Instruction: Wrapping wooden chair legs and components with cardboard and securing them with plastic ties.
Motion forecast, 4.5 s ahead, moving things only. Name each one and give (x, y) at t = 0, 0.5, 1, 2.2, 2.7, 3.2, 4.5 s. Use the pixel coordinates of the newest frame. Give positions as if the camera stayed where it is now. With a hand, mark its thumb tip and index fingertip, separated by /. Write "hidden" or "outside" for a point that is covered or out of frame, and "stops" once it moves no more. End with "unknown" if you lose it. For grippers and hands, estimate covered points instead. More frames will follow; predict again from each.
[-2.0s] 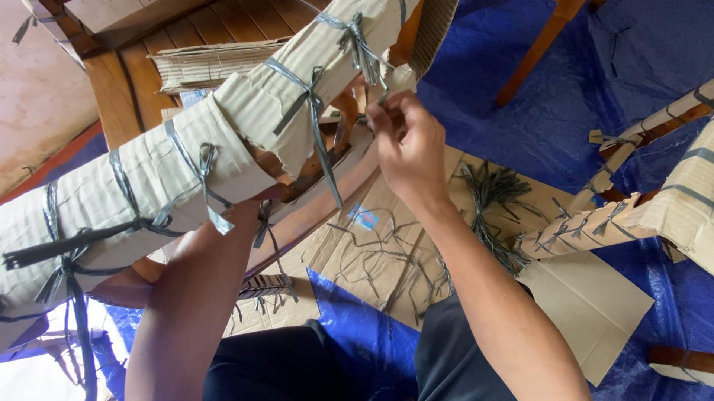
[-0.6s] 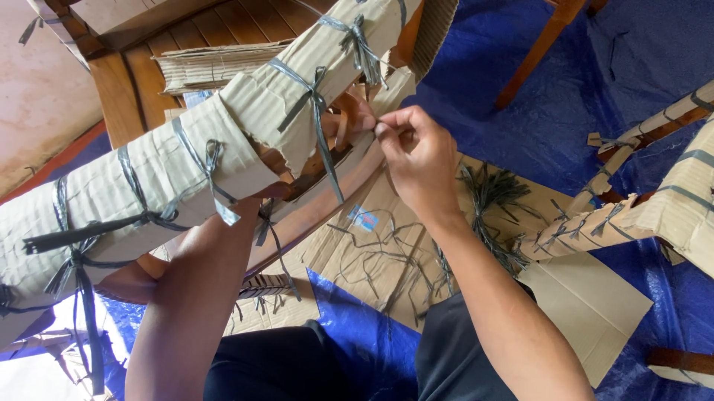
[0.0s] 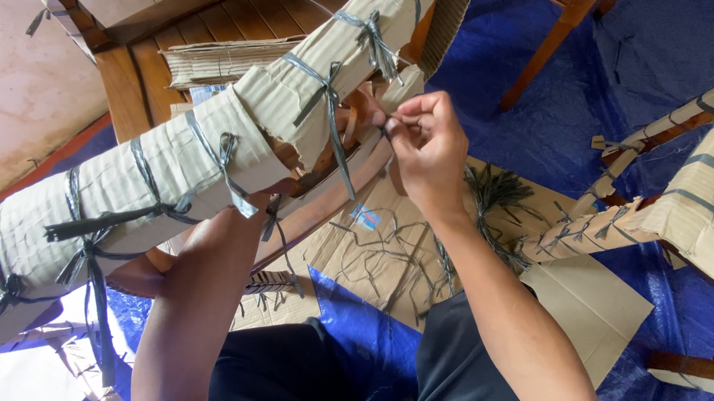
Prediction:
grey plastic tie: (386, 126) (382, 126) (381, 123) (377, 126) (377, 124) (372, 145) (372, 145)
left hand: (267, 184)/(293, 162) (269, 184)/(293, 164) (260, 179)/(282, 161) (260, 177)/(278, 162) (243, 121)/(261, 109) (208, 284)/(226, 249) (377, 250)/(378, 243)
right hand: (390, 118)/(406, 111) (385, 131)/(394, 128) (387, 134)/(391, 135) (388, 159)/(385, 161) (387, 166)/(386, 168) (411, 182)/(419, 179) (439, 212)/(443, 213)

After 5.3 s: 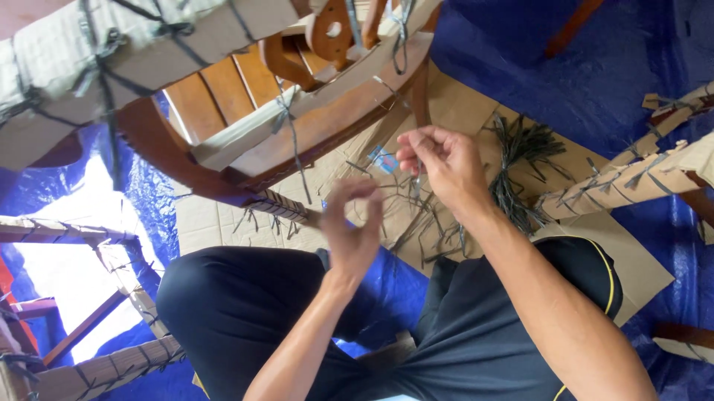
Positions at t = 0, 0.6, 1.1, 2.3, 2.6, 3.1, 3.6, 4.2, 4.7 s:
grey plastic tie: (399, 182) (262, 203) (281, 146) (229, 143) (250, 175) (221, 194) (224, 137) (257, 174) (255, 170)
left hand: (376, 194)/(371, 185) (215, 179)/(195, 134) (269, 157)/(242, 119) (242, 175)/(240, 155) (247, 175)/(246, 157) (228, 177)/(210, 163) (222, 170)/(203, 159) (249, 165)/(245, 159) (236, 153)/(247, 163)
right hand: (411, 135)/(400, 143) (275, 169)/(260, 172) (269, 141)/(271, 139) (271, 154)/(249, 166) (250, 157)/(224, 143) (245, 166)/(212, 153) (232, 150)/(231, 152) (255, 180)/(227, 167) (238, 159)/(222, 145)

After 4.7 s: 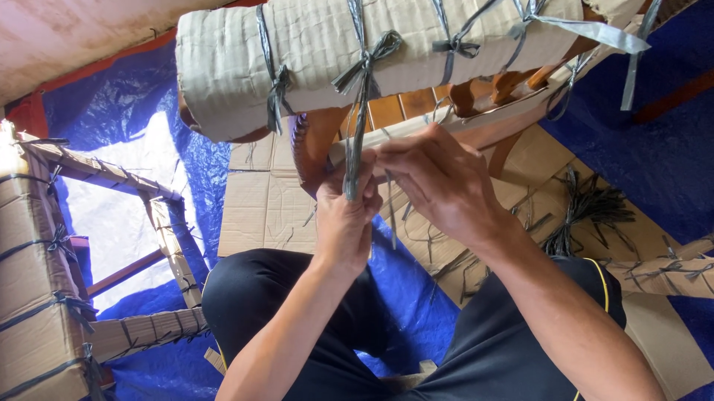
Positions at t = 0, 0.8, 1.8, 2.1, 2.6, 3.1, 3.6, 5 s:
grey plastic tie: (389, 184) (386, 135) (388, 151) (385, 147) (390, 134) (385, 141) (391, 145) (392, 154)
left hand: (368, 160)/(373, 172) (370, 180)/(372, 168) (375, 166)/(372, 161) (376, 154)/(370, 146) (372, 156)/(378, 130) (384, 154)/(376, 143) (391, 161)/(377, 146) (355, 191)/(351, 183)
right hand: (380, 169)/(377, 154) (394, 104)/(403, 108) (382, 151)/(374, 140) (381, 159)/(383, 148) (383, 149)/(390, 149) (390, 153)/(389, 143) (392, 139)/(401, 132) (428, 198)/(444, 166)

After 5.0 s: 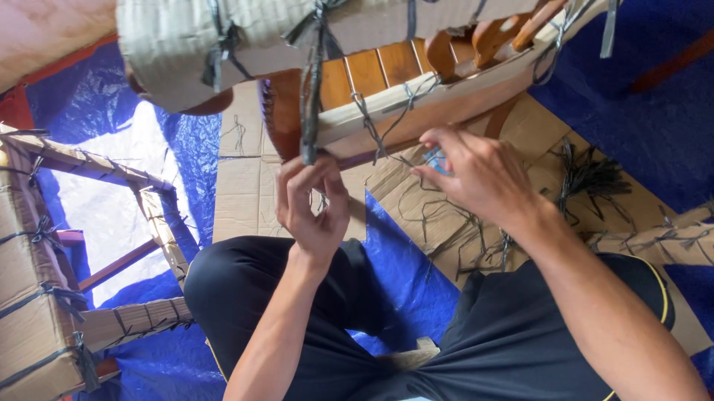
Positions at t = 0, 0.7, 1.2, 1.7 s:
left hand: (335, 168)/(329, 159) (422, 242)/(422, 230) (421, 229)/(422, 218) (432, 233)/(433, 211)
right hand: (413, 173)/(428, 139) (533, 191)/(547, 173) (524, 187)/(538, 171) (530, 202)/(541, 190)

